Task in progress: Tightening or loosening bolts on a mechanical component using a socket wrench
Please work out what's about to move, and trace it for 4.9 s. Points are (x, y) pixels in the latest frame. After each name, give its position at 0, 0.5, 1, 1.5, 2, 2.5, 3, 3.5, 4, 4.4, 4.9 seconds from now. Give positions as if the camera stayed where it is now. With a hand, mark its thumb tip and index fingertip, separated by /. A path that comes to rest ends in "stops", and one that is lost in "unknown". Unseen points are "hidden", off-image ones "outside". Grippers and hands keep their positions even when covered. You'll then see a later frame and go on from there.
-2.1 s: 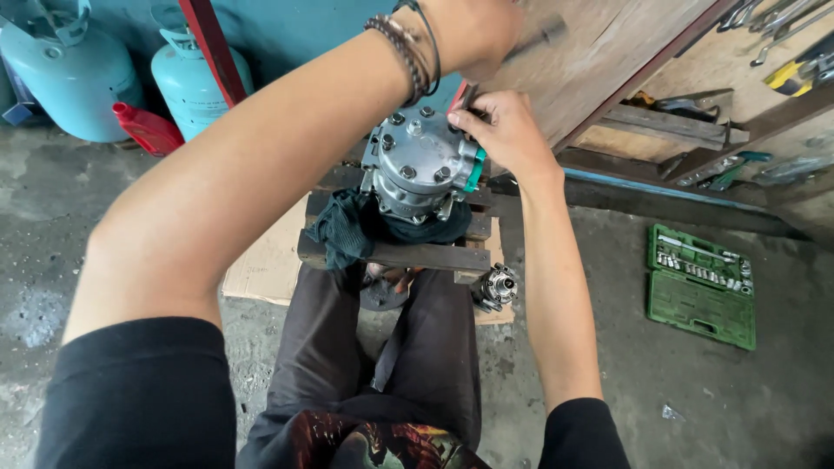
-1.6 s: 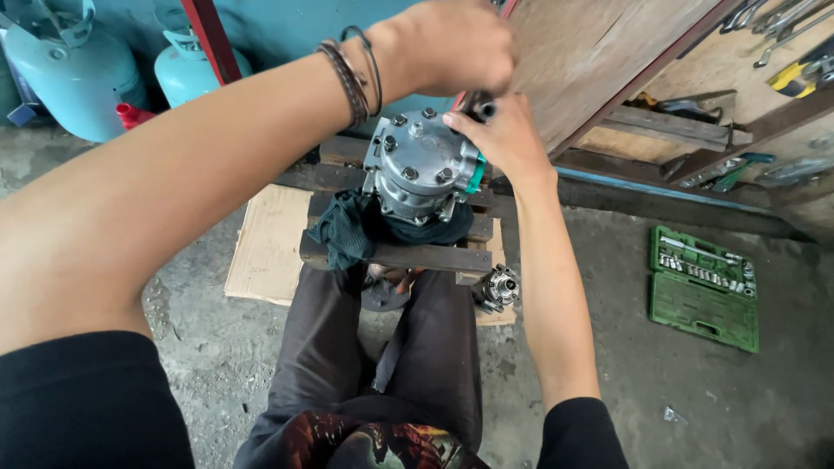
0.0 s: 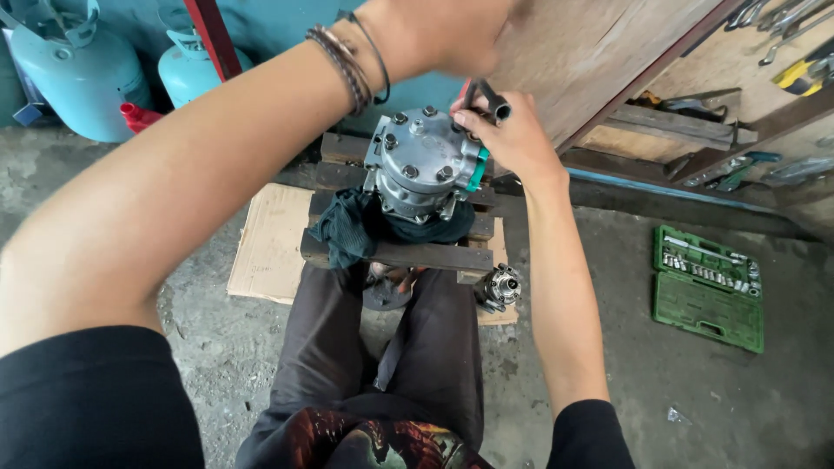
Y-shaped metal socket wrench: (478, 81) (485, 71) (482, 83) (487, 73) (481, 95) (492, 67) (489, 84) (483, 86) (495, 119) (488, 92) (487, 88)
left hand: (486, 39)/(496, 37) (484, 51)/(481, 57) (481, 39)/(501, 43) (473, 56)/(477, 60) (485, 60)/(486, 74) (464, 62)/(457, 59) (484, 37)/(482, 50) (479, 68)/(474, 59) (500, 79)/(485, 87) (512, 62)/(469, 48) (496, 61)/(482, 67)
right hand: (460, 119)/(457, 113) (459, 120)/(468, 123) (454, 123)/(474, 102) (454, 121)/(482, 134) (464, 121)/(460, 112) (462, 121)/(464, 115) (454, 120)/(468, 119) (453, 119)/(476, 112) (466, 126)/(474, 104) (465, 123)/(471, 113) (463, 127)/(462, 116)

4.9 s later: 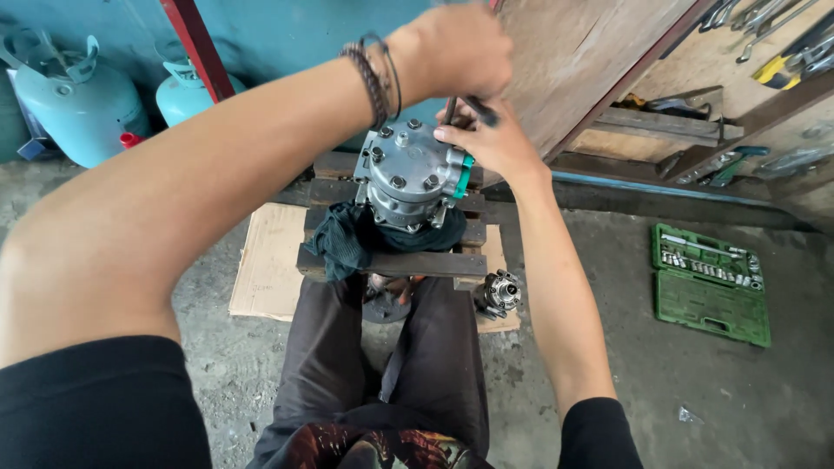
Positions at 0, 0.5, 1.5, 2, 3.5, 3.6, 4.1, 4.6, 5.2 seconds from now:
Y-shaped metal socket wrench: (464, 98) (464, 93) (464, 92) (469, 81) (460, 84) (462, 89) (460, 89) stops
left hand: (471, 72)/(458, 78) (479, 82)/(448, 52) (459, 65)/(493, 73) (452, 74)/(459, 77) (452, 71)/(469, 76) (465, 70)/(472, 83) (468, 39)/(483, 46) (446, 76)/(460, 89) (460, 57)/(489, 68)

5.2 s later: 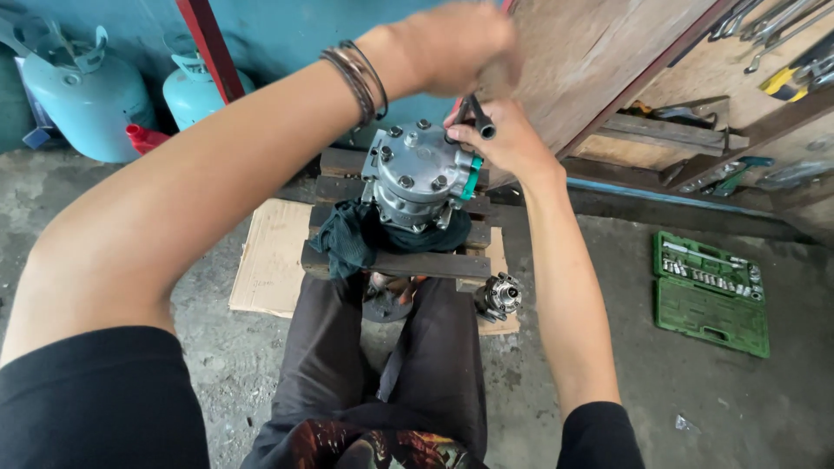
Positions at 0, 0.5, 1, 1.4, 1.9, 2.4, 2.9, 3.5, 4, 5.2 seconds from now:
Y-shaped metal socket wrench: (470, 98) (481, 81) (492, 118) (483, 100) (470, 98) (471, 94) (483, 85) (473, 102) (495, 100) (478, 97)
left hand: (474, 60)/(503, 72) (461, 74)/(460, 71) (486, 89)/(476, 98) (510, 67)/(475, 61) (452, 77)/(468, 100) (491, 37)/(456, 36) (463, 76)/(467, 75) (452, 89)/(488, 112) (493, 67)/(512, 70) (451, 56)/(484, 77)
right hand: (456, 137)/(453, 129) (454, 134)/(459, 134) (449, 137)/(464, 111) (446, 135)/(467, 131) (456, 134)/(465, 130) (452, 134)/(454, 124) (454, 135)/(466, 131) (448, 136)/(463, 126) (455, 138)/(451, 122) (451, 139)/(460, 131)

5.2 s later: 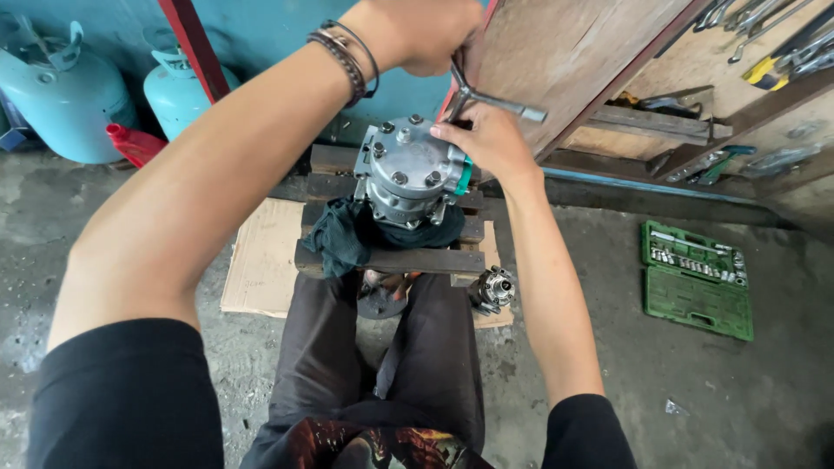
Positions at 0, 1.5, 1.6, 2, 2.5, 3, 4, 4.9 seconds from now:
Y-shaped metal socket wrench: (465, 91) (462, 92) (461, 94) (465, 89) (470, 86) (461, 83) (457, 123) (452, 111)
right hand: (439, 134)/(449, 127) (436, 134)/(447, 132) (437, 135)/(450, 133) (440, 129)/(442, 122) (448, 125)/(448, 120) (447, 125)/(447, 122) (437, 168)/(436, 161) (431, 171)/(431, 157)

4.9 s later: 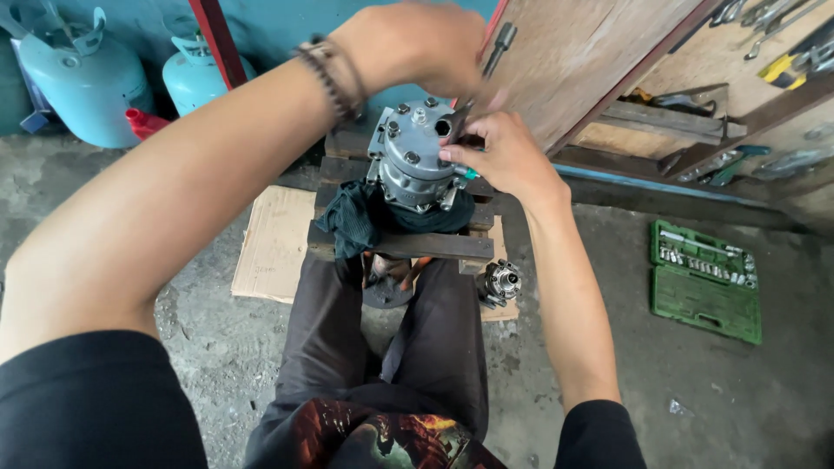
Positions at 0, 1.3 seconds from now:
left hand: (481, 100)/(449, 85) (455, 103)/(485, 100)

